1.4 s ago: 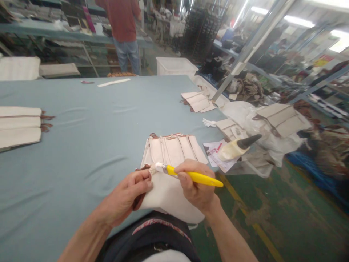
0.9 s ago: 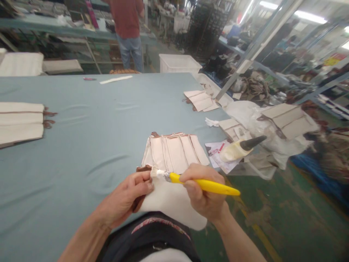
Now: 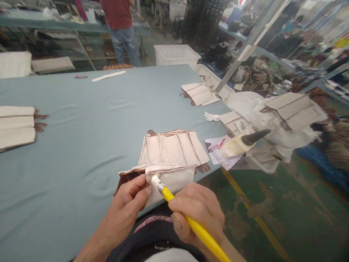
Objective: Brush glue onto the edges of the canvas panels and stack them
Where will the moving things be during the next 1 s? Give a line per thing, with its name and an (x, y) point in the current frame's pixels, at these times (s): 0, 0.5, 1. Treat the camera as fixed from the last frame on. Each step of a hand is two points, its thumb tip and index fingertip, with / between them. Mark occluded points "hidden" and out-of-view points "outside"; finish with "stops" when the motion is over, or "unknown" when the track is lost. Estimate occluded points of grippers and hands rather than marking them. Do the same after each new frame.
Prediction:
yellow-handled glue brush: (188, 220) (234, 184) (201, 177)
cream canvas panel with brown trim: (164, 183) (153, 180) (135, 181)
left hand: (154, 186)/(160, 183) (146, 203)/(150, 213) (121, 206)/(129, 200)
right hand: (176, 212)/(168, 208) (232, 181)/(219, 179) (196, 169)/(190, 174)

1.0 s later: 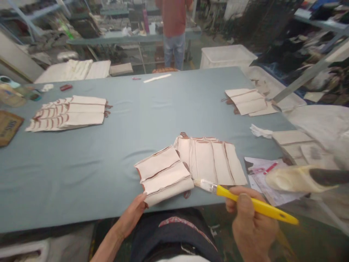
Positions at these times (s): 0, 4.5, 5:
yellow-handled glue brush: (245, 202) hidden outside
cream canvas panel with brown trim: (210, 162) hidden (236, 173)

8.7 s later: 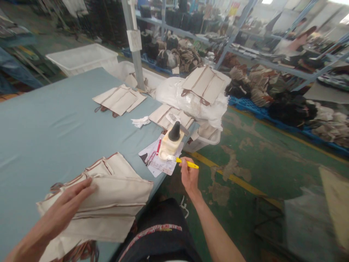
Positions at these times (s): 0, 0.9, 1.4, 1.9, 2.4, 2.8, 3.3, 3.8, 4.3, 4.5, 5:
yellow-handled glue brush: (183, 162) (173, 187) outside hidden outside outside outside outside (111, 236) (117, 244) outside
cream canvas panel with brown trim: hidden hidden outside outside outside outside (65, 250) (76, 243) (71, 244) (70, 248) outside
right hand: (183, 160)/(179, 159) (176, 184)/(172, 182) outside unknown

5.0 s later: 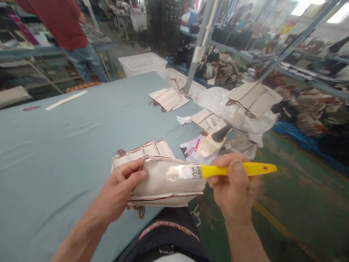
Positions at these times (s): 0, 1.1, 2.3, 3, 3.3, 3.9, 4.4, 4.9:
yellow-handled glue brush: (221, 171) (195, 181) (183, 160) (205, 154) (199, 173) (206, 176) (226, 173) (222, 202)
cream canvas panel with brown trim: (166, 182) (166, 188) (164, 187) (170, 177) (160, 184) (164, 181) (177, 186) (174, 199)
left hand: (153, 172)/(147, 178) (162, 177)/(159, 176) (163, 179)/(160, 178) (157, 186)/(162, 195) (155, 187)/(155, 199) (159, 184)/(158, 196) (166, 174)/(164, 181) (168, 188)/(160, 183)
right hand: (231, 160)/(216, 170) (189, 179)/(185, 180) (181, 156)/(176, 155) (204, 147)/(194, 151) (196, 165)/(189, 175) (200, 169)/(193, 177) (230, 163)/(217, 171) (205, 198)/(195, 194)

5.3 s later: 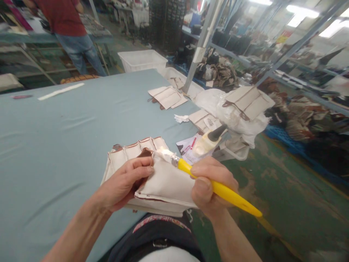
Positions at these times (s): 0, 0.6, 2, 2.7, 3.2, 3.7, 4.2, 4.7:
yellow-handled glue brush: (207, 181) (199, 146) (201, 186) (216, 175) (209, 168) (193, 152) (197, 139) (201, 169)
cream canvas panel with brown trim: (166, 186) (171, 181) (164, 178) (173, 183) (175, 188) (171, 191) (172, 173) (171, 188)
left hand: (162, 171)/(155, 172) (160, 166)/(162, 174) (153, 181)/(156, 194) (166, 169)/(167, 169) (165, 172)/(169, 169) (162, 173)/(164, 170) (151, 182)/(156, 181) (151, 185)/(153, 197)
right hand: (190, 174)/(184, 173) (195, 141)/(188, 142) (193, 175)/(186, 179) (204, 168)/(195, 170) (202, 164)/(195, 169) (189, 149)/(182, 148) (195, 132)/(188, 137) (209, 155)/(198, 166)

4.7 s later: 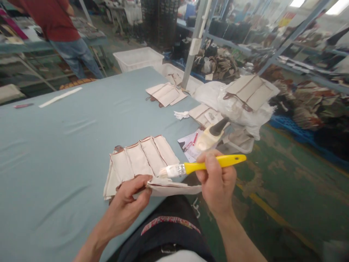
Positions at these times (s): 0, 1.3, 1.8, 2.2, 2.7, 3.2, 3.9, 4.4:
yellow-handled glue brush: (202, 166) (193, 188) (203, 177) (196, 178) (201, 187) (204, 189) (213, 175) (205, 166)
cream canvas panel with brown trim: (172, 188) (164, 177) (175, 196) (172, 192) (173, 196) (170, 192) (162, 173) (162, 172)
left hand: (152, 186)/(154, 197) (154, 185)/(154, 197) (160, 181)/(157, 187) (161, 180)/(162, 180) (161, 181)/(159, 175) (158, 180)/(155, 175) (152, 196)/(159, 208) (158, 193)/(166, 201)
right hand: (209, 150)/(198, 163) (194, 171)/(185, 183) (190, 172)/(184, 177) (191, 175)/(184, 182) (187, 178)/(183, 185) (192, 181)/(190, 190) (214, 162)/(203, 178) (197, 156)/(192, 168)

